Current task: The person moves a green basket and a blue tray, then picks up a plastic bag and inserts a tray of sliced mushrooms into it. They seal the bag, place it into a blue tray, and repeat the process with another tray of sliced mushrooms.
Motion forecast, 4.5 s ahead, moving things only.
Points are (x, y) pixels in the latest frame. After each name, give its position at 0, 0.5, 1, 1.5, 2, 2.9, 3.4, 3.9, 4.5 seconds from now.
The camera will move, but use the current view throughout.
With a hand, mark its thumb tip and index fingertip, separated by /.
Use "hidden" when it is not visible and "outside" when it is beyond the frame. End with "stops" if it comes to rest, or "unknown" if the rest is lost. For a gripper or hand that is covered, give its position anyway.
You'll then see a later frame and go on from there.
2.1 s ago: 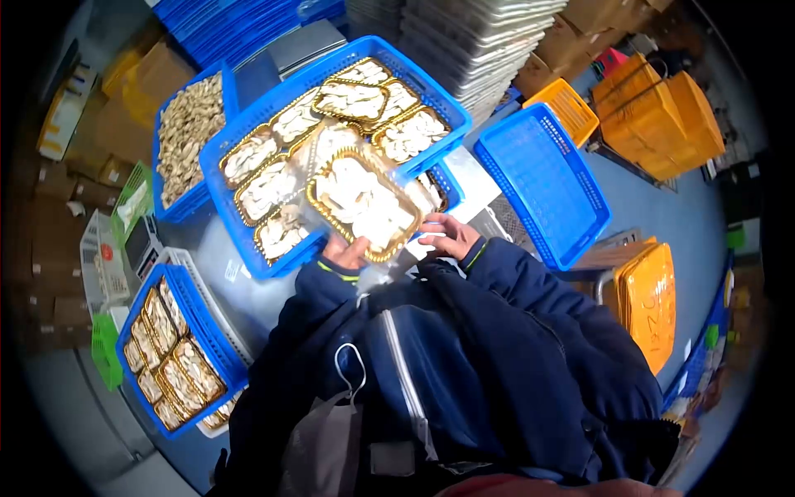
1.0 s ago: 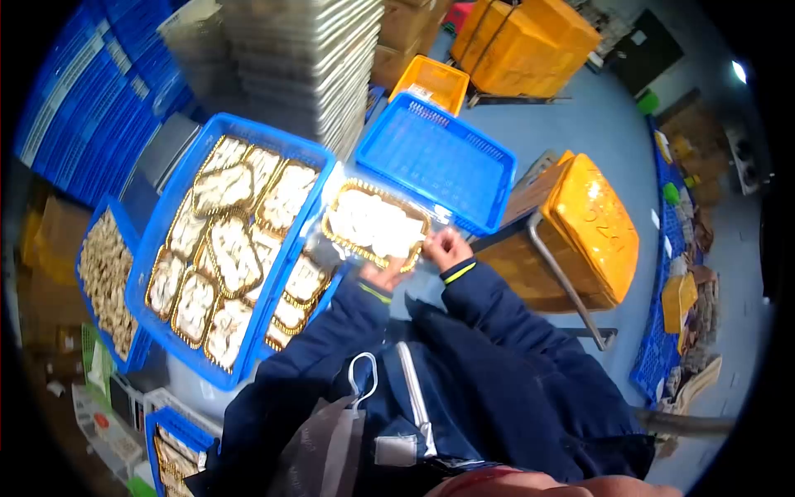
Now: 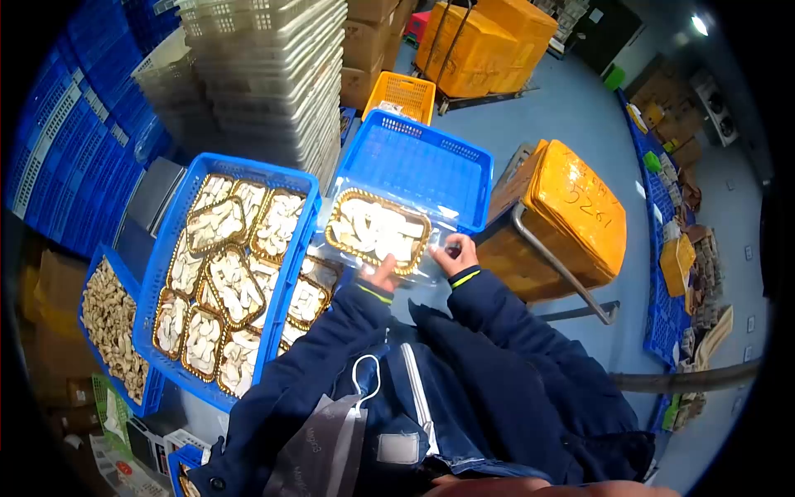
gold tray of sliced mushrooms: (378, 231) (379, 234) (397, 237) (411, 237) (441, 213) (578, 301) (615, 356) (638, 319) (650, 250)
clear plastic bag with label: (381, 232) (384, 235) (400, 237) (415, 237) (444, 216) (578, 303) (616, 358) (639, 321) (650, 251)
left hand: (393, 260)/(397, 246) (392, 257)/(399, 247) (345, 241)/(358, 224) (373, 240)/(386, 229) (368, 228)/(384, 220) (433, 328)/(440, 325) (544, 370)/(538, 369) (598, 337)/(593, 340) (627, 284)/(624, 285)
right hand: (431, 250)/(446, 238) (434, 239)/(427, 240) (449, 245)/(443, 243) (459, 251)/(453, 247) (490, 228)/(479, 229) (601, 333)/(595, 325) (625, 377)/(620, 372) (647, 335)/(642, 333) (659, 261)/(654, 260)

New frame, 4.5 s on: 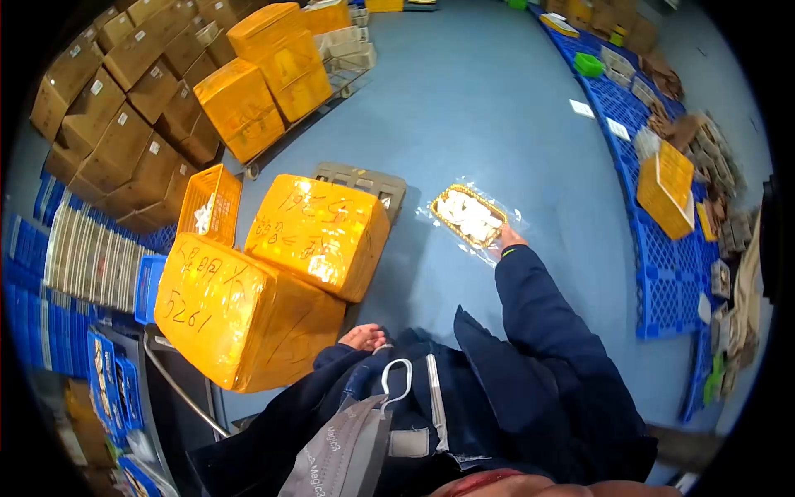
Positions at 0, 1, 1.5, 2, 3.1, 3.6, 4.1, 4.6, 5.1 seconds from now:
gold tray of sliced mushrooms: (468, 215) (429, 69) (423, 43) (413, 25) (396, 9) (394, 11) (392, 8) stops
clear plastic bag with label: (471, 217) (431, 69) (424, 43) (415, 25) (398, 9) stops
left hand: (364, 328)/(372, 326) (396, 127)/(400, 129) (404, 80)/(406, 85) (392, 47)/(395, 52) (386, 7)/(390, 12) (380, 10)/(387, 11) (375, 7)/(382, 5) stops
right hand: (505, 225)/(499, 224) (454, 62)/(450, 67) (443, 36)/(440, 41) (432, 19)/(429, 23) (412, 4)/(409, 9) (410, 7)/(407, 12) (410, 6)/(408, 11) stops

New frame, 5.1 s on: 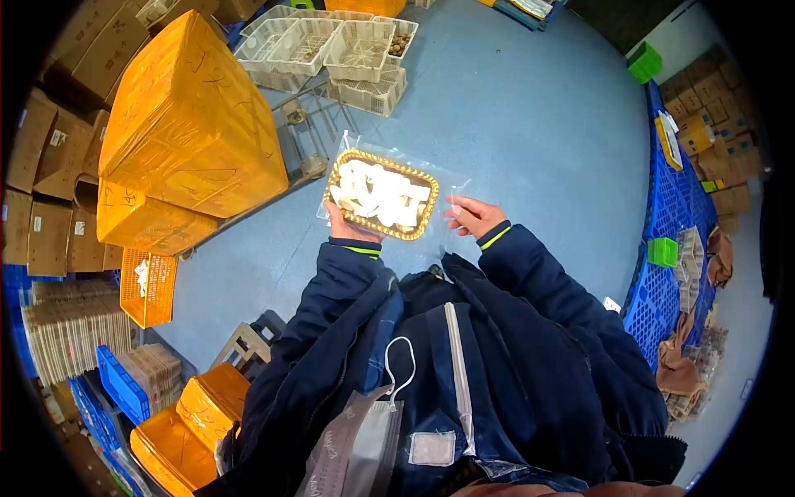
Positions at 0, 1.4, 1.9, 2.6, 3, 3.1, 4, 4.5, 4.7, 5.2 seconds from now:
gold tray of sliced mushrooms: (380, 195) (372, 241) (397, 283) (337, 421) (323, 453) (306, 469) outside outside outside outside
clear plastic bag with label: (390, 195) (353, 241) (384, 286) (332, 429) (320, 455) (303, 470) outside outside outside outside
left hand: (324, 197)/(361, 171) (296, 286)/(309, 246) (334, 331)/(344, 291) (334, 471)/(314, 448) (345, 486)/(319, 467) outside/(305, 482) outside outside outside outside
right hand: (457, 209)/(448, 202) (420, 232)/(414, 236) (443, 269)/(437, 271) (338, 405)/(334, 400) (310, 434)/(311, 428) (295, 453)/(298, 446) outside outside outside outside

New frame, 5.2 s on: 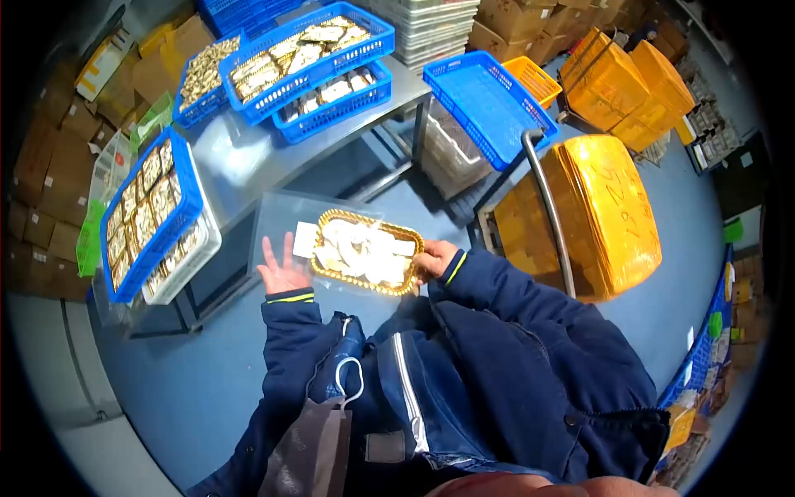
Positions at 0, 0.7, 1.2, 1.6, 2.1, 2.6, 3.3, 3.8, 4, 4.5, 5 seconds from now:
gold tray of sliced mushrooms: (366, 252) (413, 113) (471, 91) (475, 114) (473, 106) stops
clear plastic bag with label: (320, 244) (295, 122) (364, 98) (397, 86) (397, 71) (373, 83) (408, 87) (423, 82) (413, 77) (442, 45) (454, 56)
left hand: (255, 265)/(266, 239) (253, 133)/(264, 126) (312, 83)/(323, 86) (358, 66)/(364, 76) (358, 53)/(367, 63) (346, 57)/(363, 68) (405, 105)/(405, 93) (406, 88)/(409, 88) (395, 96)/(393, 95) (428, 60)/(425, 57) (447, 51)/(445, 52)
right hand: (414, 256)/(403, 254) (443, 125)/(439, 128) (478, 102)/(476, 105) (480, 123)/(478, 125) (467, 93)/(468, 85) (404, 86)/(401, 82) (412, 86)/(407, 86) (418, 79)/(418, 81) (420, 73)/(422, 74) (434, 44)/(436, 39) (437, 63)/(435, 56)

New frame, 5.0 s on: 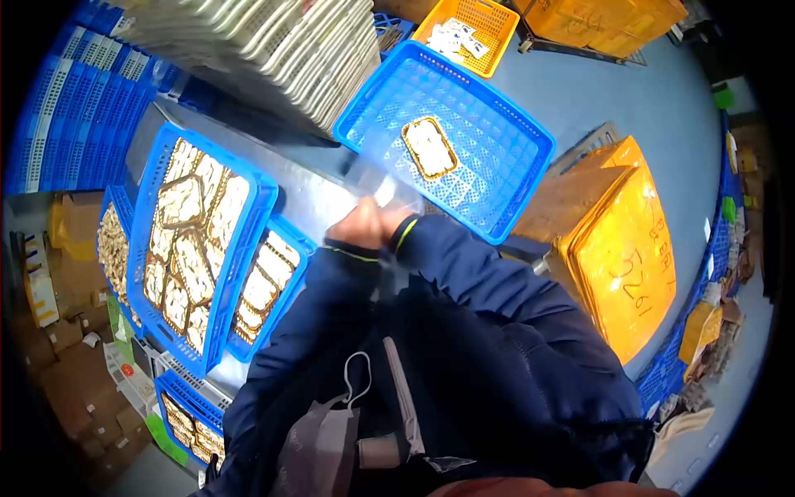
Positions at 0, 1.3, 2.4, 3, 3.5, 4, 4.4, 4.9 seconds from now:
gold tray of sliced mushrooms: (429, 147) (433, 134) (421, 253) (425, 233) (404, 223) (398, 232) (400, 255) (396, 274)
clear plastic bag with label: (385, 193) (324, 144) (382, 195) (376, 199) (398, 222) (390, 228) (393, 258) (398, 277)
left hand: (371, 208)/(367, 213) (316, 166)/(311, 162) (383, 202)/(373, 202) (394, 231)/(394, 228) (410, 266)/(411, 263) (420, 283)/(426, 279) (342, 228)/(336, 196) unknown
right hand: (362, 223)/(350, 203) (467, 160)/(463, 158) (473, 254)/(470, 252) (464, 254)/(458, 252) (442, 249)/(451, 244) (439, 256)/(451, 237) (451, 264)/(455, 250) (469, 260)/(475, 241)

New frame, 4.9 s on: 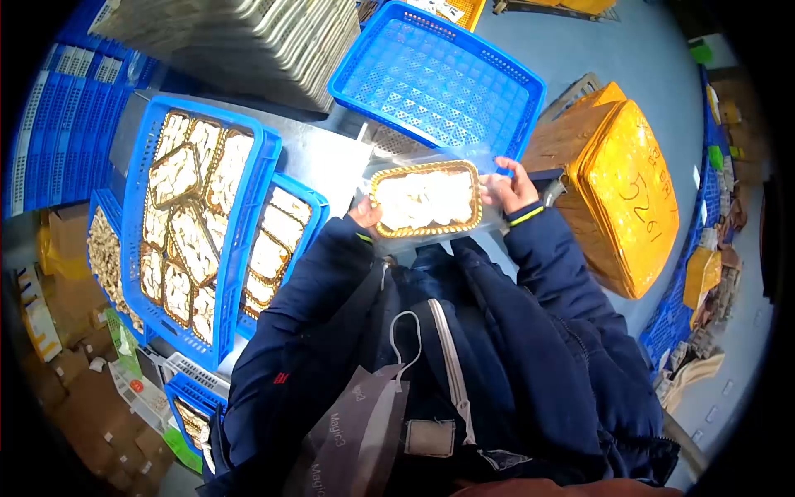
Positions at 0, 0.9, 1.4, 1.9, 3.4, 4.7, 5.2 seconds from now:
gold tray of sliced mushrooms: (425, 199) (399, 153) (385, 131) (386, 81) (244, 262) hidden hidden
clear plastic bag with label: (431, 196) (408, 150) (396, 128) (390, 82) (245, 263) hidden hidden
clear plastic bag with label: hidden hidden hidden hidden (221, 365) (214, 380) (213, 393)
right hand: (494, 180)/(495, 163) (456, 146)/(477, 110) (441, 102)/(437, 106) (427, 87)/(426, 89) (255, 362)/(243, 366) (252, 382)/(249, 381) (252, 407)/(226, 403)

